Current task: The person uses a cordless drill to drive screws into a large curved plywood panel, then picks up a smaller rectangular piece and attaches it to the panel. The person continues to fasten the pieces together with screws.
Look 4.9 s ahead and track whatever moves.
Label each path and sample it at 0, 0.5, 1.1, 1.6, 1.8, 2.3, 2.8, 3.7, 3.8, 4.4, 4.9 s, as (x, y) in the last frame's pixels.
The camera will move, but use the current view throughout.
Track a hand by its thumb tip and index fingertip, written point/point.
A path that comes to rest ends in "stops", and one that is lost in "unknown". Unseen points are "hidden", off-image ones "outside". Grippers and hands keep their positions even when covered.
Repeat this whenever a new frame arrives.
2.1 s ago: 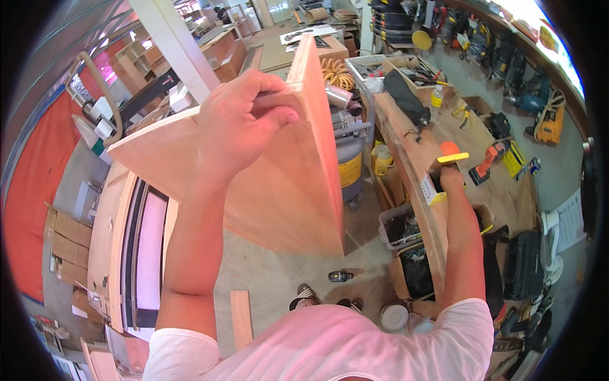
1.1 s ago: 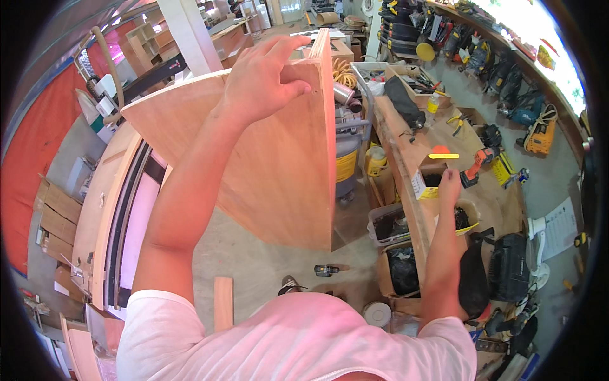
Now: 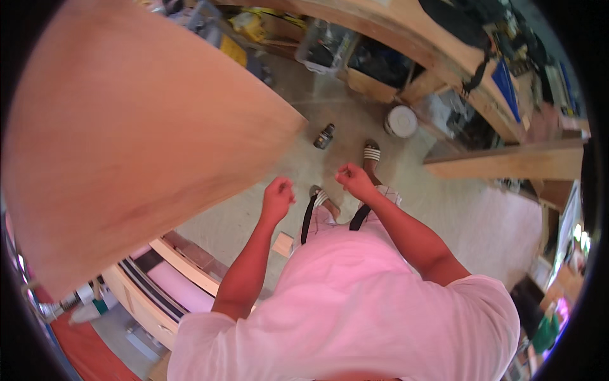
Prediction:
grey and yellow cordless drill: (324, 137) (324, 137) (328, 131) (378, 189) (411, 247) (435, 281) (437, 264) (105, 75) (89, 67) (77, 39) hidden
black screw: hidden hidden hidden hidden (340, 142) (342, 161) (328, 145) outside outside (77, 7) (74, 13)
left hand: (290, 187)/(292, 183) (272, 242)/(273, 240) (292, 237)/(294, 236) (310, 164)/(315, 163) (317, 134)/(325, 131) (310, 150)/(330, 148) (311, 145)/(340, 143) (81, 16)/outside (77, 18)/outside (74, 24)/outside (68, 36)/(86, 2)
right hand: (335, 178)/(338, 171) (323, 167)/(333, 153) (322, 148)/(329, 139) (372, 220)/(370, 202) (387, 227)/(385, 216) (404, 223)/(408, 203) (401, 203)/(402, 185) (220, 153)/outside (212, 142)/outside (216, 85)/(223, 1) (218, 141)/(207, 20)

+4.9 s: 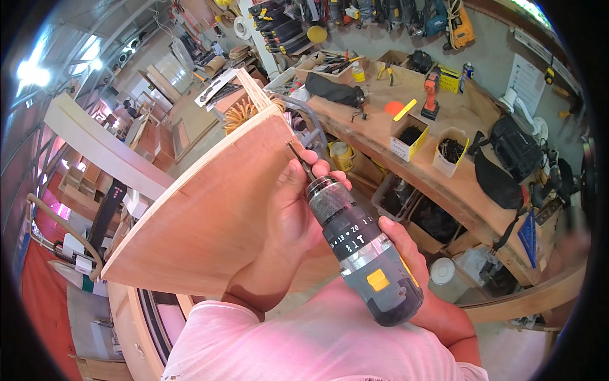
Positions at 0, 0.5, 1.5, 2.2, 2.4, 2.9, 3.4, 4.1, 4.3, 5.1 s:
grey and yellow cordless drill: (363, 251) (357, 258) (346, 251) (351, 251) (353, 252) (354, 259) (352, 266) (353, 269) (364, 264) (354, 259)
L-shaped plywood panel assembly: (219, 210) (219, 210) (219, 210) (219, 210) (219, 213) (218, 210) (228, 212) (233, 214) (240, 211) (225, 216)
left hand: (283, 164)/(307, 156) (281, 166)/(305, 162) (277, 169)/(310, 164) (230, 112)/(238, 82) (251, 122)/(270, 111) (253, 122)/(273, 118) (264, 121)/(273, 121) (260, 122)/(274, 120) (261, 122)/(279, 114) (252, 126)/(269, 119)
right hand: (353, 283)/(367, 222) (350, 290)/(372, 224) (345, 294)/(365, 212) (345, 301)/(366, 212) (346, 306)/(370, 212) (342, 294)/(371, 220) (364, 258)/(351, 243) (385, 234)/(350, 250) (393, 231)/(358, 248) (358, 271)/(357, 223)

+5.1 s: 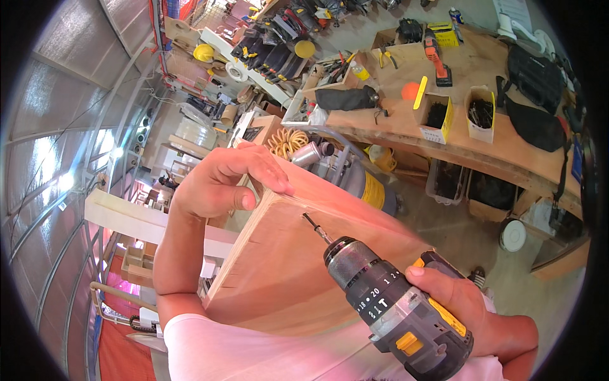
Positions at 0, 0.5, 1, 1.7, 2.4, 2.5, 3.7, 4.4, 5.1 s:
grey and yellow cordless drill: (400, 309) (404, 308) (419, 297) (419, 300) (414, 304) (412, 307) (439, 286) (424, 290) (476, 255)
black screw: (310, 221) (309, 222) (319, 216) (320, 215) (318, 217) (317, 218) (325, 212) (307, 219) (306, 217)
L-shaped plywood panel assembly: (285, 265) (274, 273) (267, 274) (266, 275) (275, 264) (276, 265) (270, 274) (270, 273) (279, 274)
left hand: (260, 213)/(276, 193) (263, 206)/(281, 187) (270, 197)/(285, 185) (270, 196)/(284, 187) (275, 199)/(284, 187) (275, 199)/(284, 187) (279, 188)/(299, 178) (278, 188)/(300, 178) (249, 174)/(282, 164)
right hand: (404, 320)/(398, 268) (400, 335)/(410, 271) (443, 255)/(411, 286) (442, 257)/(409, 282) (435, 263)/(405, 285) (432, 265)/(401, 289) (461, 241)/(428, 262) (446, 247)/(409, 273) (467, 284)/(477, 226)

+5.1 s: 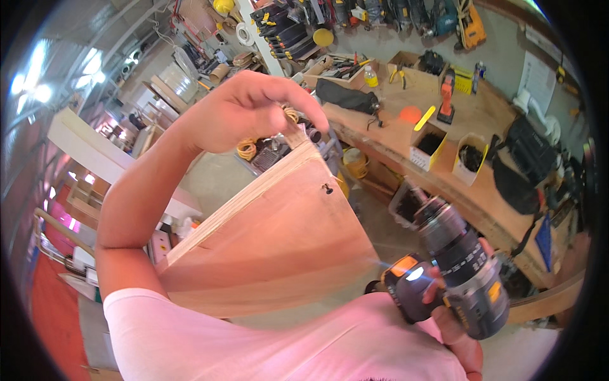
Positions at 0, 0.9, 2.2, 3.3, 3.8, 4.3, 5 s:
grey and yellow cordless drill: (459, 269) (448, 263) (413, 275) (401, 280) (408, 268) (410, 279) (375, 293)
black screw: (327, 189) (327, 189) (327, 189) (320, 195) (311, 183) (316, 184) (319, 185)
L-shaped plywood panel assembly: (276, 243) (276, 239) (301, 257) (257, 261) (247, 250) (254, 249) (257, 247)
left hand: (285, 119)/(313, 124) (252, 81)/(251, 69) (304, 140)/(322, 119) (346, 145)/(322, 149) (342, 141)/(318, 148) (334, 147)/(312, 150) (266, 146)/(291, 137)
right hand: (449, 291)/(462, 245) (445, 272)/(459, 235) (397, 314)/(436, 245) (385, 305)/(426, 246) (380, 311)/(433, 221) (406, 300)/(428, 232) (364, 335)/(394, 251)

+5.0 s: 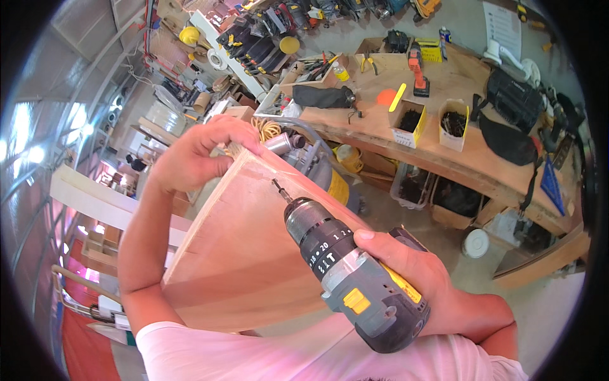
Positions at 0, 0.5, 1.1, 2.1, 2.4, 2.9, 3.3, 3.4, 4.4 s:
grey and yellow cordless drill: (355, 274) (364, 280) (368, 283) (376, 277) (378, 273) (384, 267) (379, 272) (374, 275) (364, 283)
black screw: (277, 185) (288, 185) stops
left hand: (237, 163)/(255, 149) (252, 162)/(258, 158) (258, 163)/(263, 161) (265, 161)/(274, 159) (267, 162)/(272, 159) (263, 159)/(274, 158) (265, 160)/(267, 159) (264, 159)/(267, 159) (261, 165)/(266, 162)
right hand: (359, 320)/(359, 230) (370, 328)/(369, 235) (369, 322)/(378, 236) (375, 315)/(384, 235) (376, 322)/(384, 234) (375, 314)/(392, 235) (380, 312)/(389, 250) (373, 310)/(393, 237) (361, 320)/(373, 244)

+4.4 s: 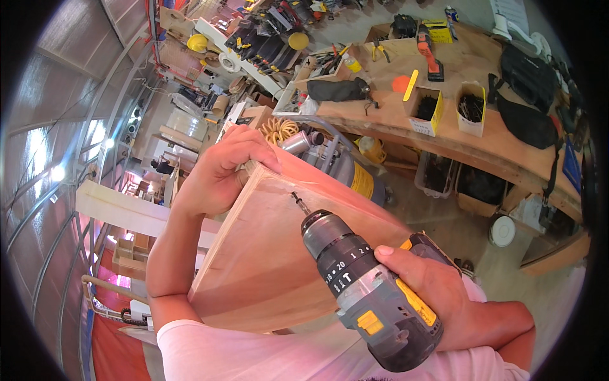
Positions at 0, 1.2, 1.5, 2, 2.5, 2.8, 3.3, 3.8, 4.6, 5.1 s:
grey and yellow cordless drill: (371, 290) (377, 288) (375, 288) (378, 284) (363, 284) (368, 278) (402, 281) (422, 299) (396, 275) (499, 225)
black screw: (296, 197) (302, 198) (303, 197) (301, 199) (284, 200) (289, 199) (324, 198) (339, 210) (325, 199) (290, 204)
L-shaped plywood panel assembly: (266, 255) (271, 262) (271, 260) (269, 260) (269, 245) (261, 250) (285, 235) (297, 238) (287, 237) (292, 226)
left hand: (269, 174)/(274, 170) (277, 191)/(269, 170) (274, 191)/(268, 170) (276, 191)/(268, 171) (200, 163)/(250, 138) (191, 117)/(227, 114) (239, 108)/(254, 137) (238, 110)/(251, 137) (240, 110)/(247, 136) (213, 93)/(238, 96)
right hand: (370, 324)/(378, 252) (374, 319)/(390, 247) (373, 315)/(385, 248) (390, 255)/(369, 270) (369, 312)/(372, 246) (373, 309)/(374, 244) (428, 244)/(394, 269) (458, 264)/(415, 286) (406, 241)/(383, 262) (478, 258)/(518, 200)

